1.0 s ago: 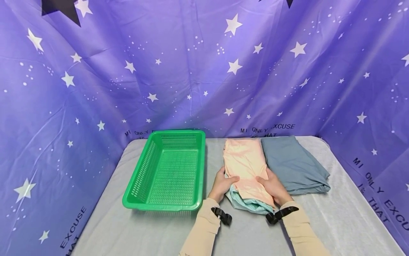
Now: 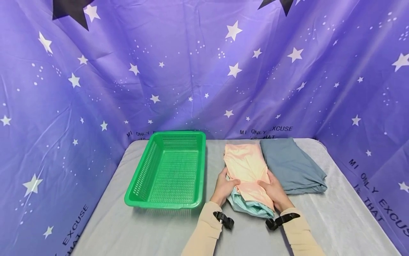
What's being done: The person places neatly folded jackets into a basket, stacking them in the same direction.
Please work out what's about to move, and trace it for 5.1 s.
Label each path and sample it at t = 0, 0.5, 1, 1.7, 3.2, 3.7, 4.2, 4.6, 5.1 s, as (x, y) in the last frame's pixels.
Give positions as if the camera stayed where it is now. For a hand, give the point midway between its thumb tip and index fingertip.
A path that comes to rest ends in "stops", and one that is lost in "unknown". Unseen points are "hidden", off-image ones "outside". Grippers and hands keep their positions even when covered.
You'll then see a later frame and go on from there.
folded pink and mint jacket stack: (248, 177) (248, 176) (245, 172) (239, 166) (203, 158) (189, 157) (182, 160) (181, 163) (179, 164)
left hand: (239, 172) (237, 169) (235, 165) (228, 157) (192, 148) (178, 147) (171, 149) (169, 151) (169, 153)
right hand: (265, 174) (265, 171) (262, 166) (254, 160) (219, 151) (205, 149) (198, 152) (196, 154) (195, 155)

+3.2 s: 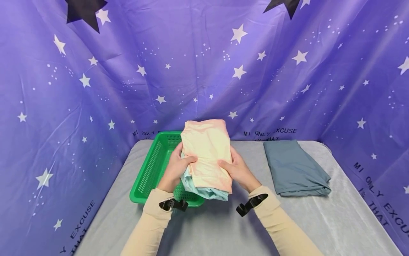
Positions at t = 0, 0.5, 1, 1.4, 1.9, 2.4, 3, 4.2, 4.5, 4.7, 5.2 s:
folded pink and mint jacket stack: (207, 158) (194, 156) (187, 160) (185, 162) (183, 163) (183, 163) (181, 165) (180, 169) (182, 170) stops
left hand: (196, 148) (183, 147) (176, 148) (174, 150) (174, 152) (175, 153) (174, 156) (173, 157) (178, 159) (179, 161) (179, 165)
right hand: (222, 151) (209, 149) (202, 152) (200, 154) (199, 155) (197, 155) (194, 157) (195, 161) (193, 167) (191, 171) (190, 187)

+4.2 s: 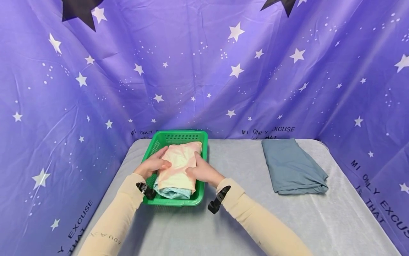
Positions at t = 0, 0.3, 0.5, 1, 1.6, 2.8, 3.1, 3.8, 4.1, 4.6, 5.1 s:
left hand: (171, 156) (176, 158) (177, 160) (177, 164) (176, 166) (169, 146) (182, 146) (250, 167) (262, 176) (277, 175) (277, 171)
right hand: (193, 160) (190, 166) (189, 170) (187, 186) (189, 197) (222, 170) (247, 162) (306, 163) (316, 168) (325, 166) (322, 165)

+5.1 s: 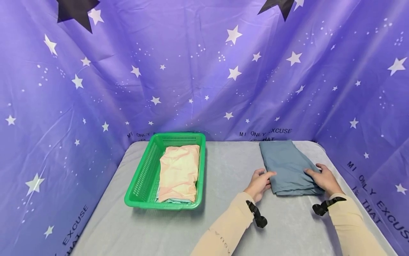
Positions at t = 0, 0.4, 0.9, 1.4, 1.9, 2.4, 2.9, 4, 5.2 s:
folded blue-gray jacket: (290, 169) (288, 169) (285, 170) (281, 169) (280, 170) (280, 169) (273, 168) (256, 158) (235, 152)
left hand: (275, 172) (273, 171) (274, 171) (273, 169) (272, 170) (271, 169) (265, 169) (248, 160) (224, 153)
right hand: (319, 166) (314, 166) (306, 170) (297, 170) (296, 171) (296, 170) (289, 167) (274, 158) (253, 157)

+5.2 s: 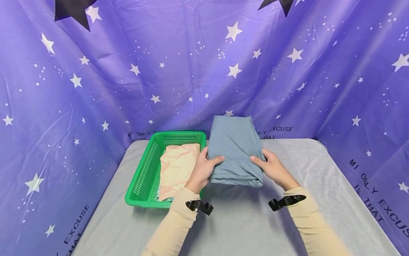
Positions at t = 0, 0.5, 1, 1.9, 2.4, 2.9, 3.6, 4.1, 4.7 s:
folded blue-gray jacket: (235, 151) (222, 154) (210, 155) (196, 161) (189, 162) (183, 162) (180, 163) (178, 166) (179, 168)
left hand: (224, 152) (210, 155) (198, 156) (183, 159) (176, 160) (170, 159) (167, 158) (166, 161) (175, 168)
right hand: (254, 155) (241, 161) (229, 159) (214, 165) (208, 164) (205, 163) (203, 164) (198, 168) (190, 179)

